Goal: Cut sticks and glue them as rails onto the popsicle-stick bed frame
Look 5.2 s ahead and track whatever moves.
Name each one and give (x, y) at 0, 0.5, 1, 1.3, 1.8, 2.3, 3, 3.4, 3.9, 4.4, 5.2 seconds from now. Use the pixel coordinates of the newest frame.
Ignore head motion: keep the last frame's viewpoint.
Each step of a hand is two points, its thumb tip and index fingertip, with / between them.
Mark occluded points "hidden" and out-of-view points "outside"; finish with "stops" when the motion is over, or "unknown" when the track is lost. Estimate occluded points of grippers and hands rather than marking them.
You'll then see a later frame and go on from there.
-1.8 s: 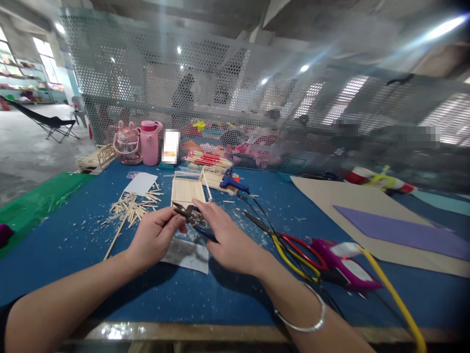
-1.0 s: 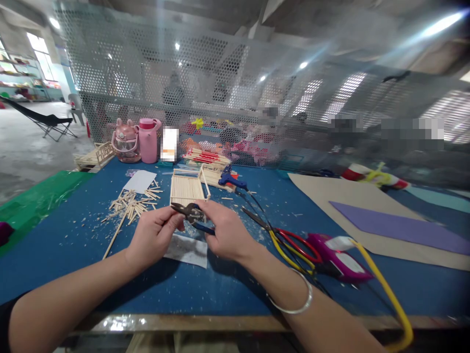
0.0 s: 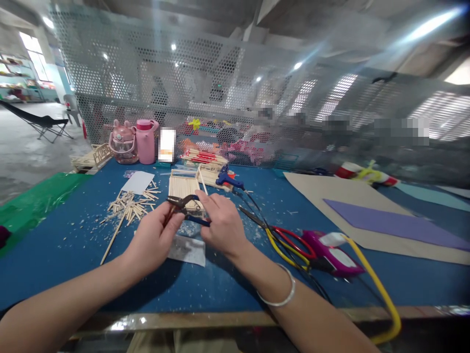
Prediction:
blue-handled cutting pliers: (192, 209) (229, 188) (218, 215) (232, 215) stops
red and yellow scissors: (277, 236) (277, 236) (277, 236) (277, 236) (274, 222) (209, 210) (206, 195) (198, 218) (196, 220) (199, 222) (204, 219)
thin wooden stick: (175, 208) (171, 201) (176, 212) (174, 209) (176, 211) (184, 220) (171, 202) (178, 208) (177, 216) (176, 206) (179, 207)
left hand: (180, 211)/(179, 223) (172, 198)/(175, 214) (178, 211)/(184, 216) (178, 210)/(182, 216) (180, 211)/(177, 226) (193, 230)/(179, 237) (172, 203)/(178, 217) (178, 211)/(182, 219) (179, 214)/(180, 228) (177, 209)/(178, 223) (183, 210)/(186, 220)
right hand: (208, 221)/(194, 193) (224, 211)/(207, 190) (209, 223)/(220, 209) (255, 231)/(259, 237) (276, 222)/(279, 219) (233, 208)/(237, 210) (196, 213)/(198, 191) (184, 239)/(192, 212) (182, 241)/(187, 213) (190, 227)/(186, 223) (190, 223)/(187, 219)

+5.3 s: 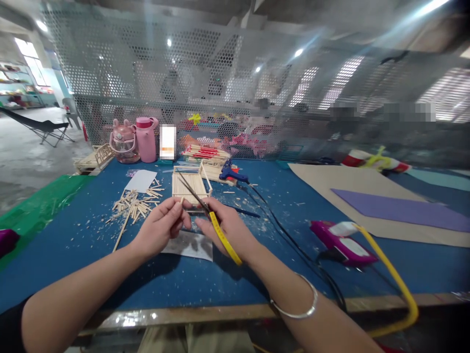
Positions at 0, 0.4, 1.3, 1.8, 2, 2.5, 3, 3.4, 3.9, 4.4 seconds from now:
red and yellow scissors: (210, 213) (206, 215) (205, 217) (205, 221) (206, 219) (211, 209) (225, 210) (232, 200) (210, 210) (206, 220)
thin wooden stick: (181, 201) (183, 213) (181, 217) (181, 216) (181, 213) (182, 206) (184, 207) (194, 189) (185, 199) (182, 210)
left hand: (188, 202)/(191, 208) (188, 208)/(191, 219) (187, 213)/(193, 221) (185, 214)/(188, 226) (183, 212)/(186, 225) (183, 207)/(189, 212) (182, 208)/(188, 214) (193, 193)/(198, 194) (185, 202)/(192, 205) (184, 210)/(191, 214)
right hand: (195, 221)/(192, 208) (187, 241)/(193, 207) (185, 257)/(191, 209) (186, 245)/(192, 213) (188, 236)/(192, 213) (192, 223)/(196, 209) (201, 218)/(204, 204) (211, 210)/(208, 189) (193, 230)/(198, 200) (184, 245)/(192, 205)

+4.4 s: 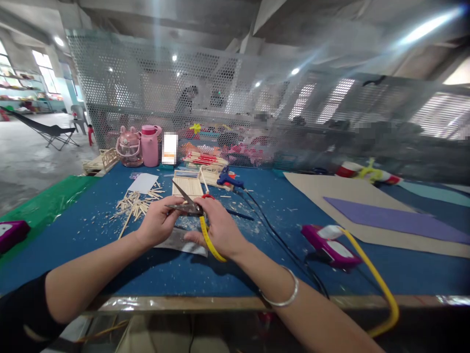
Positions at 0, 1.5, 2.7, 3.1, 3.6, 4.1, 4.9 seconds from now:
red and yellow scissors: (201, 214) (256, 205) (253, 226) stops
thin wooden stick: (181, 207) (171, 178) (187, 195) (185, 197) (186, 197) (189, 196) (190, 199)
left hand: (183, 207)/(189, 211) (167, 188)/(178, 177) (163, 196)/(168, 187) (174, 203)/(176, 201) (176, 200)/(177, 201) stops
right hand: (182, 237)/(190, 203) (238, 202)/(241, 196) (200, 201)/(202, 205) (198, 201)/(200, 205) (199, 201)/(200, 205) (207, 198)/(205, 196) (201, 202)/(203, 204)

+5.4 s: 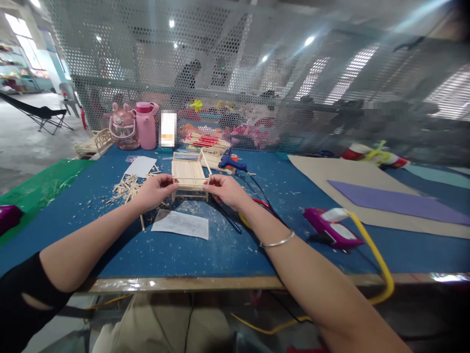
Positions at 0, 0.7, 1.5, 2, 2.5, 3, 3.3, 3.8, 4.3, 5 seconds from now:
thin wooden stick: (191, 182) (191, 184) (191, 185) (189, 184) (190, 183) (190, 183) (190, 183) (183, 184) (184, 189) (186, 189)
left hand: (179, 185)/(178, 186) (179, 186)/(176, 191) (177, 187)/(176, 192) (178, 186)/(174, 191) (179, 186)/(175, 190) (178, 186)/(178, 186) (177, 185)/(177, 185) (178, 186)/(177, 188) (181, 189)/(186, 187) (186, 190)/(190, 195)
right hand: (201, 187)/(205, 188) (201, 187)/(205, 188) (203, 188)/(206, 191) (203, 186)/(202, 188) (202, 185)/(205, 188) (202, 185)/(204, 188) (204, 184)/(207, 183) (193, 187)/(189, 188) (188, 197)/(185, 205) (247, 214)/(241, 195)

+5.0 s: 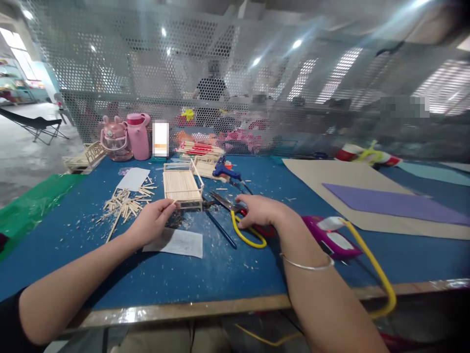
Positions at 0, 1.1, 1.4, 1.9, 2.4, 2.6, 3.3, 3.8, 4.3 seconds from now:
thin wooden stick: (178, 204) (180, 213) (177, 208) (179, 198) (180, 198) (180, 197) (184, 197) stops
left hand: (177, 206)/(182, 210) (178, 208)/(177, 207) (179, 209)/(179, 208) (168, 203)/(170, 195) (170, 200)/(170, 199) (170, 201)/(169, 202) (172, 199)/(169, 203) (172, 199)/(168, 204) (167, 203)/(164, 204)
right hand: (241, 225)/(235, 204) (218, 204)/(217, 198) (186, 215)/(181, 216) (190, 199)/(190, 203) (193, 197)/(191, 200) (193, 196)/(190, 198) (212, 196)/(209, 188) (196, 198)/(196, 197) (195, 198)/(197, 198)

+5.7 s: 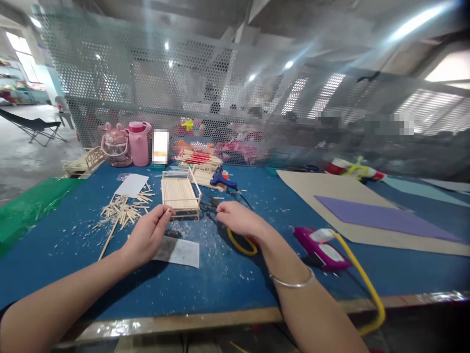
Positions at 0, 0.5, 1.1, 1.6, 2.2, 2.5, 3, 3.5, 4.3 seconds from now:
blue-handled cutting pliers: (211, 214) (212, 188) (207, 209) (192, 209) (188, 215) stops
thin wooden stick: (170, 210) (171, 218) (177, 229) (169, 207) (168, 213) stops
left hand: (171, 212)/(174, 216) (182, 226)/(170, 230) (182, 234)/(170, 241) (170, 210)/(176, 215) (170, 215)/(171, 228) (170, 216)/(171, 229) (169, 217)/(171, 231) (169, 217)/(170, 231) (171, 218)/(174, 229)
right hand: (217, 216)/(223, 222) (233, 199)/(234, 204) (185, 229)/(175, 224) (201, 224)/(188, 197) (202, 231)/(184, 198) (200, 232)/(182, 198) (199, 233)/(180, 200) (201, 235)/(181, 200) (203, 236)/(182, 199)

